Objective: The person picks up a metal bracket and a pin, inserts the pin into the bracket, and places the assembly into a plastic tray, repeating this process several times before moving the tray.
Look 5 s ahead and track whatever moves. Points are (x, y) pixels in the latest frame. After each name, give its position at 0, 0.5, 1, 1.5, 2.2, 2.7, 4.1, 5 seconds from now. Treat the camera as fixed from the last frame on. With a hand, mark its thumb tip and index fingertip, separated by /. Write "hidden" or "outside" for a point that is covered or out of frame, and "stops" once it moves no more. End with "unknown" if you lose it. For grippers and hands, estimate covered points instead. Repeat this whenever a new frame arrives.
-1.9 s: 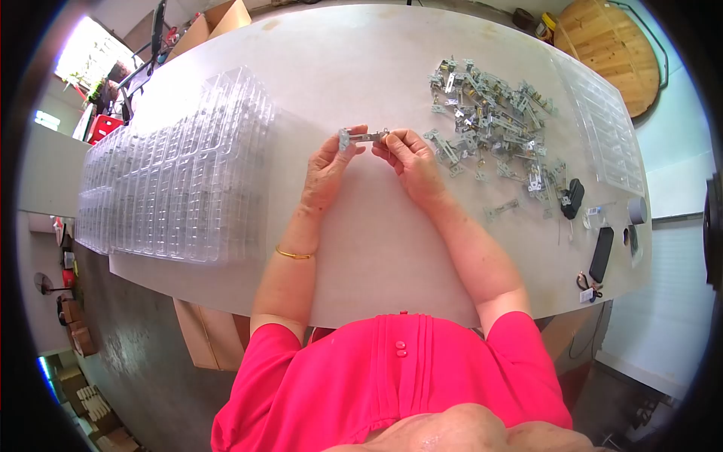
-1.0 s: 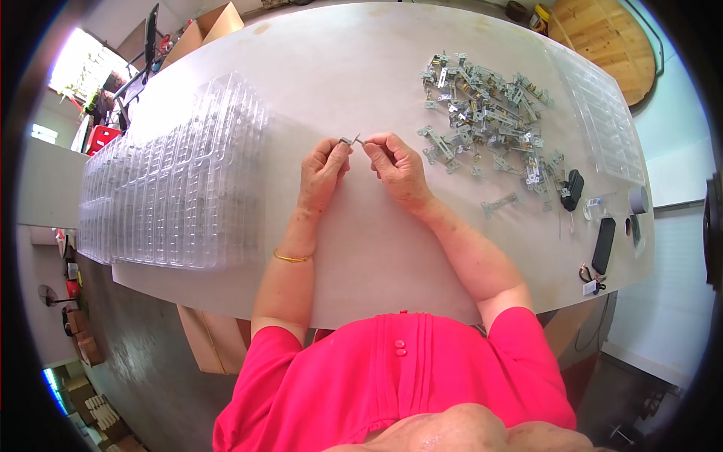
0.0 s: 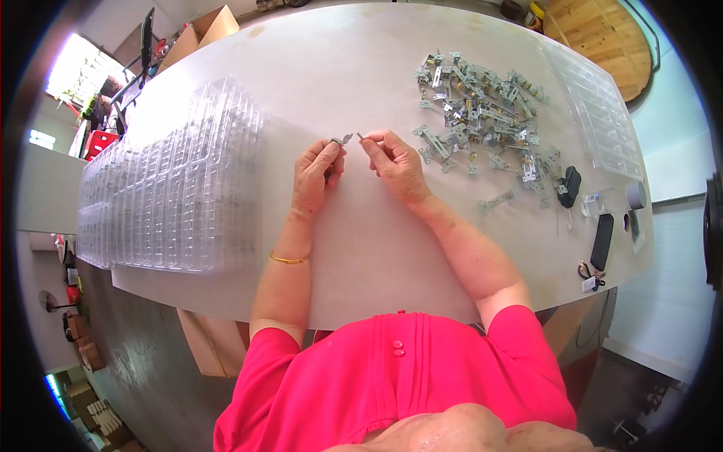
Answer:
metal bracket: (340, 141) (343, 145) (353, 157) (345, 159) (345, 137) (353, 138) (333, 132) (107, 174)
thin metal pin: (360, 137) (358, 140) (353, 141) (360, 140) (363, 132) (363, 138) (387, 122) (368, 136)
left hand: (333, 143)/(342, 155) (338, 147)/(344, 157) (355, 161)/(353, 164) (358, 158)/(349, 158) (347, 151)/(343, 145) (352, 154)/(345, 143) (331, 146)/(324, 141) (107, 175)/(109, 179)
right hand: (366, 144)/(365, 145) (364, 148)/(364, 146) (372, 144)/(360, 146) (366, 144)/(362, 144) (372, 141)/(372, 138) (368, 148)/(369, 147) (387, 131)/(382, 130) (373, 142)/(370, 144)

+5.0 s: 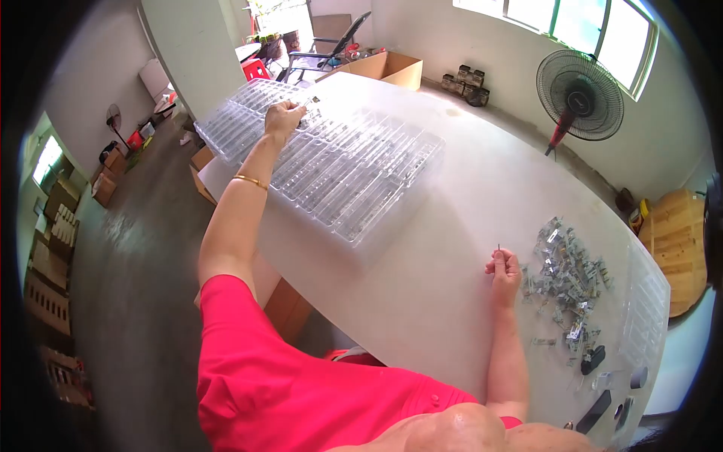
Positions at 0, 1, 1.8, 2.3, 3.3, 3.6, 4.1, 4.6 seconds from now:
thin metal pin: (498, 247) (494, 248) (479, 253) hidden hidden (460, 284) (503, 246) (498, 250)
metal bracket: (527, 277) (527, 277) (527, 277) (527, 277) (539, 277) (508, 243) (485, 242) (483, 247)
left hand: (305, 109)/(300, 112) (313, 118)/(308, 117) (387, 126)/(384, 118) (533, 280)/(535, 278) (545, 282)/(548, 279) (518, 235)/(517, 238) (491, 237)/(487, 242) (490, 244)/(483, 246)
right hand: (499, 254)/(495, 253) (494, 252)/(493, 250) (482, 260)/(482, 259) (450, 306)/(445, 290) (451, 302)/(450, 297) (465, 291)/(462, 289) (504, 252)/(499, 252) (500, 256)/(499, 255)

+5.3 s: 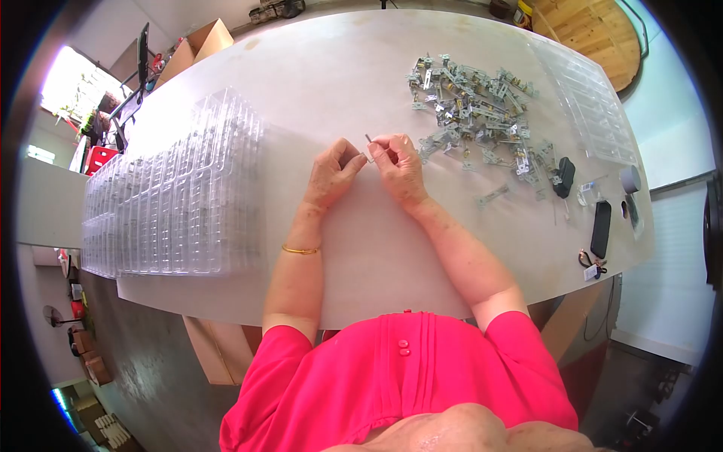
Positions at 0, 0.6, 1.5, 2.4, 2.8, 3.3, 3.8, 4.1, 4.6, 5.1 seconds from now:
metal bracket: (364, 159) (345, 146) (360, 155) (351, 160) (350, 160) (356, 138) (333, 141) (352, 140) (353, 140) (361, 148)
left hand: (363, 157)/(355, 161) (340, 140)/(338, 147) (359, 152)/(354, 154) (351, 147)/(349, 158) (340, 141)/(353, 149) (339, 139)/(348, 127) (323, 135)/(339, 141) (341, 138)/(351, 148) (345, 140)/(345, 145) (357, 147)/(355, 151)

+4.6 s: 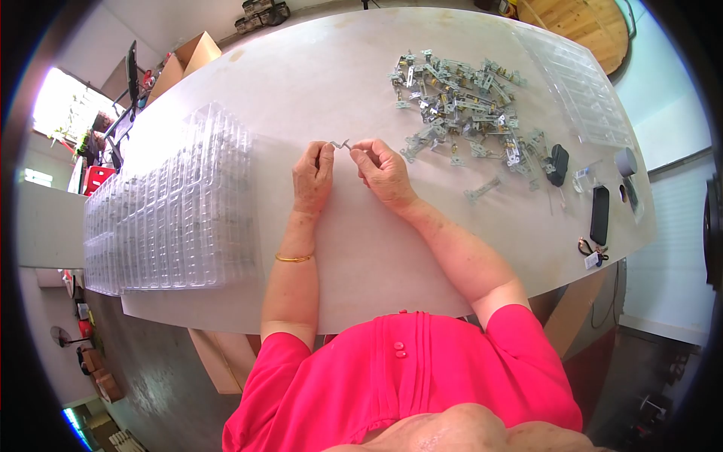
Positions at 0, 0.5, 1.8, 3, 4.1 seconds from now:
thin metal pin: (348, 147) (351, 142) (350, 145) (360, 135) (349, 144)
left hand: (329, 145)/(329, 150) (341, 151)/(339, 156) (325, 144)/(334, 152) (347, 153)/(342, 150) (337, 151)/(338, 134)
right hand: (353, 154)/(354, 154) (355, 153)/(356, 150) (355, 153)/(356, 153) (363, 141)/(360, 141) (356, 153)/(359, 151)

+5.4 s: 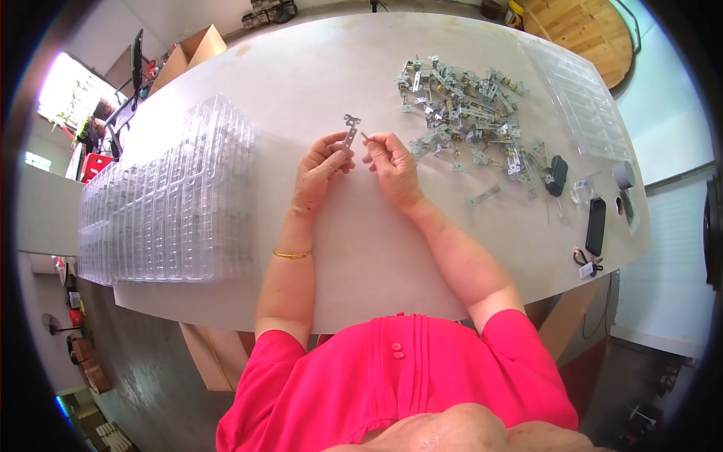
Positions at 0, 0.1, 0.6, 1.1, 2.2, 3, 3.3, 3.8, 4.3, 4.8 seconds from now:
thin metal pin: (365, 136) (372, 130) (372, 132) hidden (349, 154) (348, 154) (343, 163) hidden hidden hidden
metal bracket: (349, 136) (353, 139) (363, 144) (344, 142) (119, 233) (130, 232) hidden hidden hidden hidden
metal bracket: hidden hidden hidden hidden hidden hidden hidden (451, 158) (435, 145) (430, 162)
left hand: (341, 152)/(345, 135) (342, 154)/(350, 140) (351, 154)/(349, 143) (342, 153)/(336, 148) (120, 241)/(119, 242) (129, 241)/(127, 241) (123, 224)/(122, 226) (413, 197)/(413, 188) (420, 167)/(413, 151) (418, 178)/(409, 165)
right hand: (369, 144)/(367, 144) (376, 138)/(371, 135) (378, 137)/(373, 135) (383, 135)/(378, 132) (356, 159)/(354, 160) (355, 161)/(353, 162) (351, 167)/(351, 165) (341, 223)/(326, 214) (345, 229)/(337, 229) (343, 231)/(331, 228)

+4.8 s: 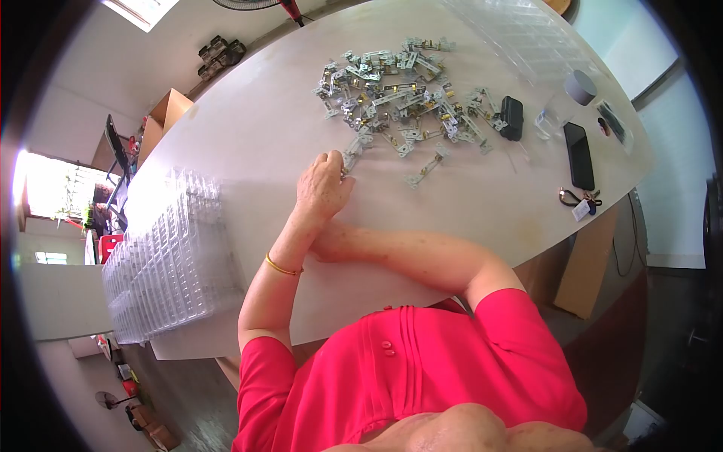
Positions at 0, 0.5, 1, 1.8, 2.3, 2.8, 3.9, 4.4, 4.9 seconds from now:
thin metal pin: hidden hidden hidden hidden (290, 254) (294, 250) (283, 169) stops
metal bracket: (350, 159) (356, 149) (357, 151) (361, 150) (318, 142) (308, 163) (272, 176) (272, 177) (278, 187)
left hand: (349, 177)/(337, 168) (354, 152)/(345, 149) (355, 157)/(348, 154) (356, 156)/(353, 153) (314, 155)/(311, 158) (304, 173)/(296, 172) (268, 176)/(277, 183) (271, 174)/(276, 182) (286, 179)/(286, 184)
right hand: (303, 246)/(291, 246) (308, 246)/(291, 245) (306, 247)/(283, 246) (312, 248)/(294, 247) (306, 249)/(296, 249) (308, 243)/(303, 245) (288, 171)/(288, 174) (292, 172)/(293, 174) (294, 175)/(294, 171)

